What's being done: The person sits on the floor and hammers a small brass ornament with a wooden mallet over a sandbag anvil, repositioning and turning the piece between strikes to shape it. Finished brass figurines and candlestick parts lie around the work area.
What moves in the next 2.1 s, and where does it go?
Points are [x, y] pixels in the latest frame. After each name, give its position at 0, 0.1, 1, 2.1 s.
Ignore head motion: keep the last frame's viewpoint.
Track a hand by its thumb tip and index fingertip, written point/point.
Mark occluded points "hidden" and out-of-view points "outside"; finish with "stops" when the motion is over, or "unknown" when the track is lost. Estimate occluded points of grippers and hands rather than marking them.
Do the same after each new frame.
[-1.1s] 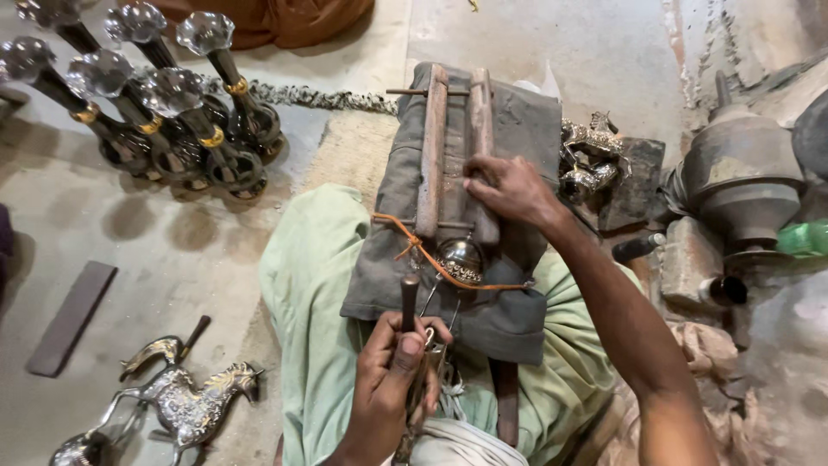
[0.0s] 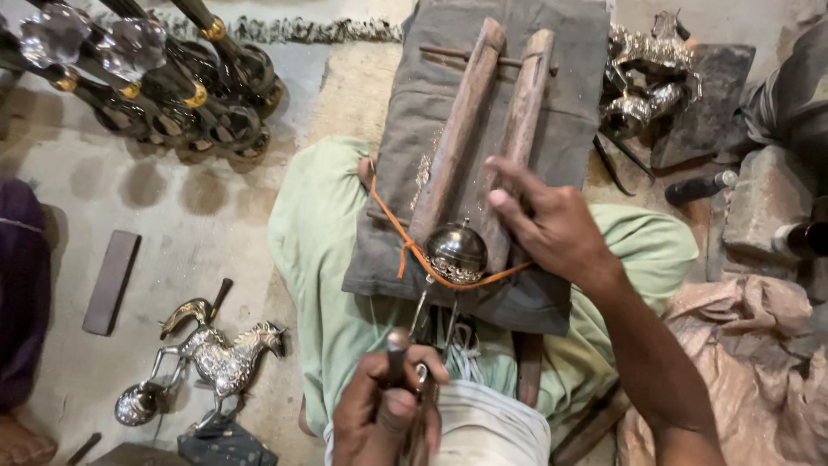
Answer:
small steel chisel: [395, 362] [374, 366] [491, 216] [490, 223]
dark wooden mallet stick: [528, 369] [528, 369] [714, 140] [626, 130]
left hand: [400, 390]/[413, 376] [385, 376]/[394, 366] [476, 240]/[491, 184] [462, 243]/[490, 187]
right hand: [500, 195]/[497, 164] [544, 200]/[548, 167] [642, 242]/[658, 206] [665, 188]/[651, 132]

